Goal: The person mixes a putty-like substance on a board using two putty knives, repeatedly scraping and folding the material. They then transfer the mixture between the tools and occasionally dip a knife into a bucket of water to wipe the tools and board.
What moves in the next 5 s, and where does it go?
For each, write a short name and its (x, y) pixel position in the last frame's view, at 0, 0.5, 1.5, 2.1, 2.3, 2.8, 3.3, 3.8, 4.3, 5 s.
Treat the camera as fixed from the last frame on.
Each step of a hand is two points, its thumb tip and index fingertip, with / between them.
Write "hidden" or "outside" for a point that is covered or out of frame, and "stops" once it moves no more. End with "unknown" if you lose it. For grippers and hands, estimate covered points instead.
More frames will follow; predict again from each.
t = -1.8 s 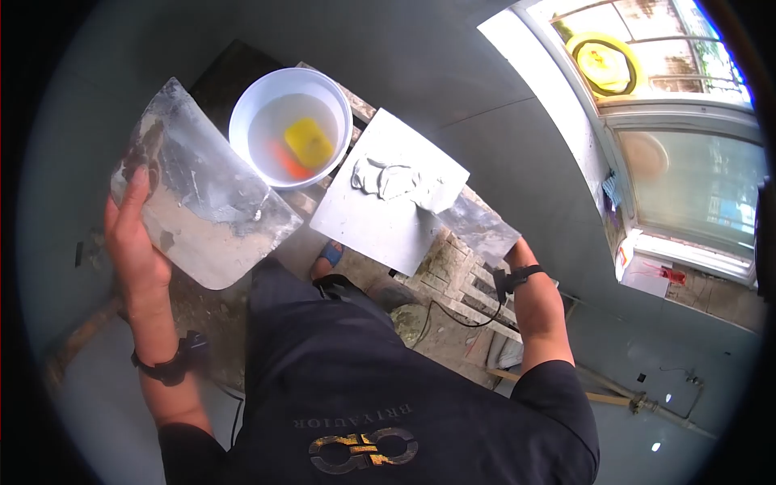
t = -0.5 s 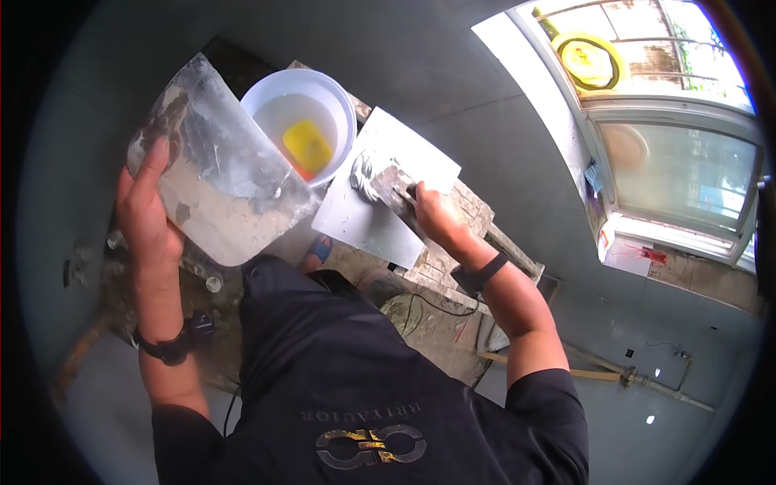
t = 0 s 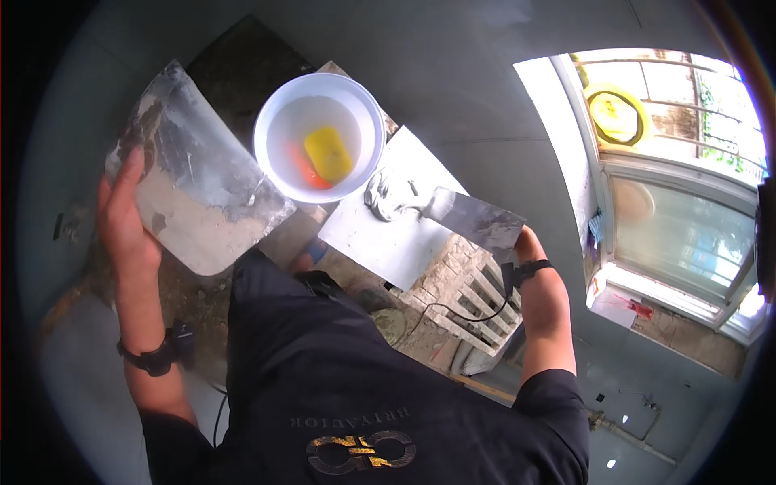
wide metal scraper plate: (194, 178) (189, 202) (258, 166) (279, 161) (295, 164) (289, 169) (291, 168) (237, 176) (305, 192) (249, 124)
rectangular steel trowel with handle: (475, 221) (446, 168) (418, 261) (391, 298) (377, 318) (395, 265) (404, 285) (394, 293) (347, 288) (378, 262)
left hand: (132, 153)/(137, 130) (125, 184)/(127, 167) (214, 94)/(230, 69) (253, 75)/(284, 56) (283, 76)/(311, 60) (279, 83)/(308, 58) (272, 77)/(307, 54) (191, 101)/(226, 60) (307, 110)/(331, 87) (231, 21)/(275, 6)
right hand: (486, 225)/(480, 223) (461, 163)/(458, 163) (426, 262)/(433, 235) (409, 303)/(405, 294) (392, 313)/(380, 304) (410, 272)/(411, 264) (418, 281)/(422, 271) (413, 291)/(407, 282) (362, 287)/(350, 273) (390, 275)/(397, 272)

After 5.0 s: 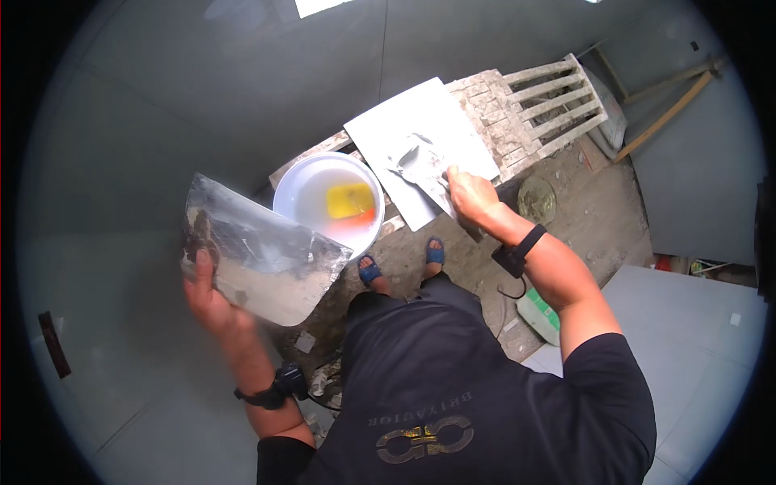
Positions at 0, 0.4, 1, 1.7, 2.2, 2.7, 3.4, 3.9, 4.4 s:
wide metal scraper plate: (263, 252) (269, 257) (302, 253) (292, 269) (285, 267) (315, 243) (304, 256) (275, 264) (318, 230)
rectangular steel trowel with handle: (439, 188) (437, 178) (479, 182) (454, 174) (461, 173) (516, 148) (445, 155) (433, 156) (487, 164)
left hand: (199, 250)/(200, 223) (203, 260)/(203, 235) (233, 258)/(229, 233) (228, 288)/(222, 263) (221, 286)/(215, 265) (250, 259)/(239, 241) (245, 283)/(233, 264) (217, 286)/(215, 266) (249, 225)/(262, 209)
right hand: (454, 183)/(455, 176) (446, 166)/(446, 162) (479, 169)/(470, 179) (460, 160)/(457, 155) (471, 157)/(470, 154) (504, 138)/(496, 145) (460, 144)/(446, 133) (446, 145)/(434, 135) (485, 146)/(481, 136)

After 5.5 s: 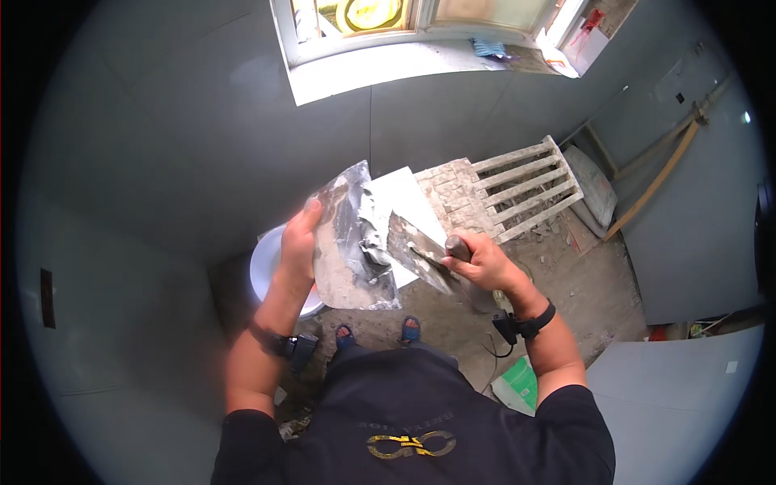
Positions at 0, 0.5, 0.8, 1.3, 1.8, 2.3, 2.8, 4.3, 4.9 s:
wide metal scraper plate: (352, 242) (314, 193) (290, 185) (280, 171) (279, 161) (339, 238) (351, 265) (487, 267) (500, 206)
rectangular steel trowel with handle: (434, 263) (425, 207) (438, 233) (482, 246) (440, 279) (450, 279) (418, 257) (606, 337) (635, 325)
left hand: (316, 198)/(341, 192) (251, 175)/(252, 152) (223, 169)/(238, 150) (202, 162)/(223, 142) (214, 165)/(229, 133) (314, 277)/(308, 261) (307, 205)/(333, 192) (488, 243)/(493, 236) (485, 179)/(494, 176)
right hand: (445, 261)/(452, 253) (436, 250)/(443, 227) (437, 275)/(436, 263) (500, 251)/(487, 228) (446, 255)/(427, 230) (467, 243)/(445, 220) (455, 266)/(461, 229) (616, 335)/(613, 335) (641, 327)/(639, 328)

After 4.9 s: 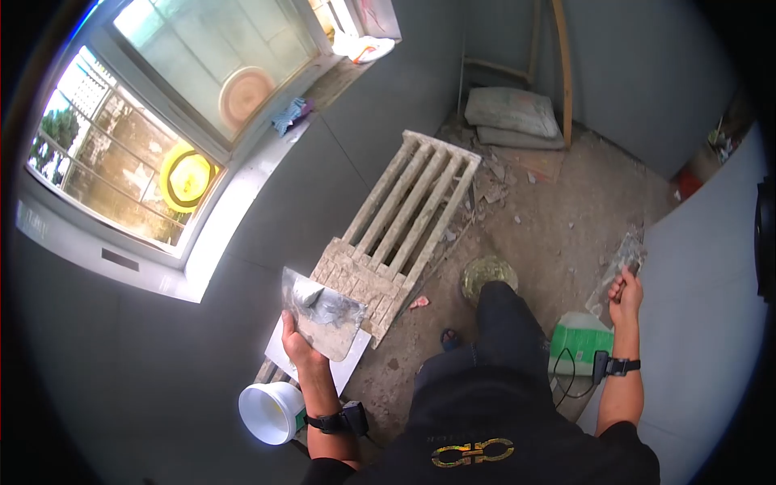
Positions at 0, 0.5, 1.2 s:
wide metal scraper plate: (323, 313) (325, 287) (203, 423)
rectangular steel trowel with handle: (616, 269) (612, 274) (579, 371)
left hand: (285, 311)/(298, 295) (287, 287)/(296, 268) (174, 443)/(172, 420)
right hand: (625, 266)/(625, 267) (616, 271)/(617, 269) (577, 376)/(579, 371)

